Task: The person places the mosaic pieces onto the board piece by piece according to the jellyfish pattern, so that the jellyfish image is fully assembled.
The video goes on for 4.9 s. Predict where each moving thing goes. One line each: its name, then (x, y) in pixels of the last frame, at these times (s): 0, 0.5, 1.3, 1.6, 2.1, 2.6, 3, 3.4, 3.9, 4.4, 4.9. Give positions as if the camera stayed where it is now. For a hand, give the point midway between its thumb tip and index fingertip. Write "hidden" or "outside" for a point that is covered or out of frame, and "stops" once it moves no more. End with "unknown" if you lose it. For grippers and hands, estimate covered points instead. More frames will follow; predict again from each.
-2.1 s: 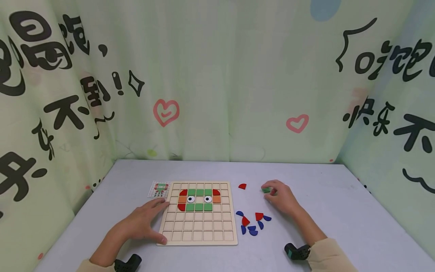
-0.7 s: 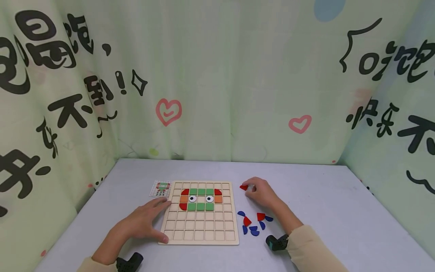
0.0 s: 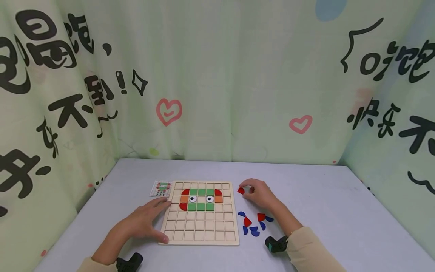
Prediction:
red quarter-circle piece: (241, 190) (240, 192) (235, 199) (230, 202) (224, 206) (223, 208) (218, 208) stops
right hand: (246, 190) (245, 190) (239, 197) (235, 201) (229, 204) (229, 205) (225, 205) (224, 205) (224, 204) (225, 203) (242, 203)

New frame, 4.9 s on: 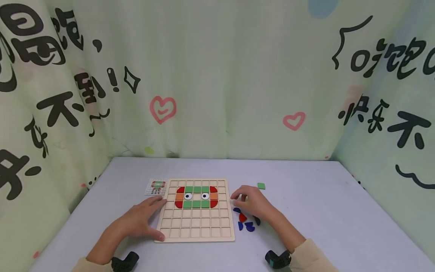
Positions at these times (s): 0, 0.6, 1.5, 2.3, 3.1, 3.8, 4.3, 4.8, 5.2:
red quarter-circle piece: (243, 218) (242, 218) (240, 217) (222, 213) (201, 213) (189, 213) stops
right hand: (237, 200) (248, 214) (246, 214) (229, 211) (209, 211) (197, 212) (195, 211) (196, 210) (200, 209)

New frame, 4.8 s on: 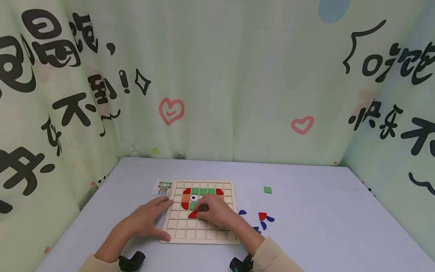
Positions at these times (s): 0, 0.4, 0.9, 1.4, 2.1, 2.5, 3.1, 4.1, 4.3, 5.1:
green square piece: (268, 190) (268, 190) (268, 190) (268, 190) (268, 190) (268, 190) (268, 192) (254, 198) (248, 199) (215, 207)
right hand: (201, 212) (206, 211) (224, 208) (245, 207) (265, 197) (270, 191) (271, 191) (260, 196) (254, 197) (223, 206)

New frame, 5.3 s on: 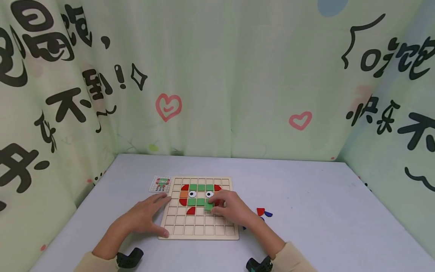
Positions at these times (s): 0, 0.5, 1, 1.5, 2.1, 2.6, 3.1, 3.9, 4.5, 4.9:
green square piece: (209, 206) (201, 211) stops
red quarter-circle piece: (260, 212) (260, 212) (260, 212) (260, 212) (261, 210) (261, 210) (255, 209) (250, 209) (239, 209) (222, 210)
right hand: (215, 206) (209, 210) (208, 210) (228, 206) (256, 206) (262, 208) (259, 208) (252, 209) (241, 209) (226, 210)

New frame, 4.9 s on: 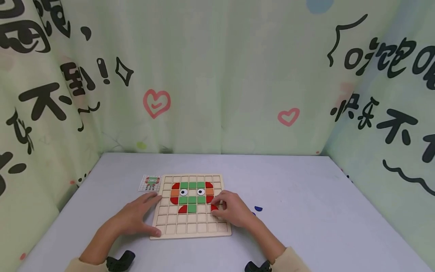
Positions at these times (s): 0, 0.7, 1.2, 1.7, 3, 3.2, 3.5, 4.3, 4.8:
red quarter-circle piece: (214, 208) (203, 209) stops
blue half-circle piece: (258, 209) (258, 209) (258, 209) (258, 209) (258, 207) (255, 207) (250, 204) (240, 204) (225, 209)
right hand: (218, 207) (210, 207) (208, 207) (208, 204) (259, 205) (257, 206) (252, 204) (243, 203) (228, 209)

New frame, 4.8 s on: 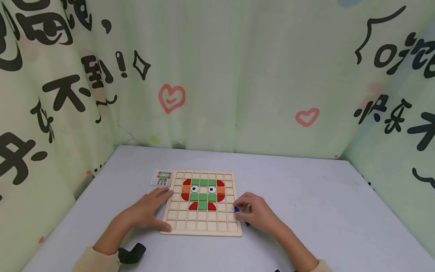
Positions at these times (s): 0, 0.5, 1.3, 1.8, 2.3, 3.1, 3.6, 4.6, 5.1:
blue half-circle piece: (237, 209) (224, 214) (215, 214) stops
blue half-circle piece: (265, 218) (265, 218) (265, 218) (265, 218) (265, 218) (265, 218) (266, 217) (258, 215) (237, 217)
right hand: (239, 209) (227, 214) (218, 214) (221, 211) (237, 204) (269, 216) (269, 216) (261, 215) (241, 217)

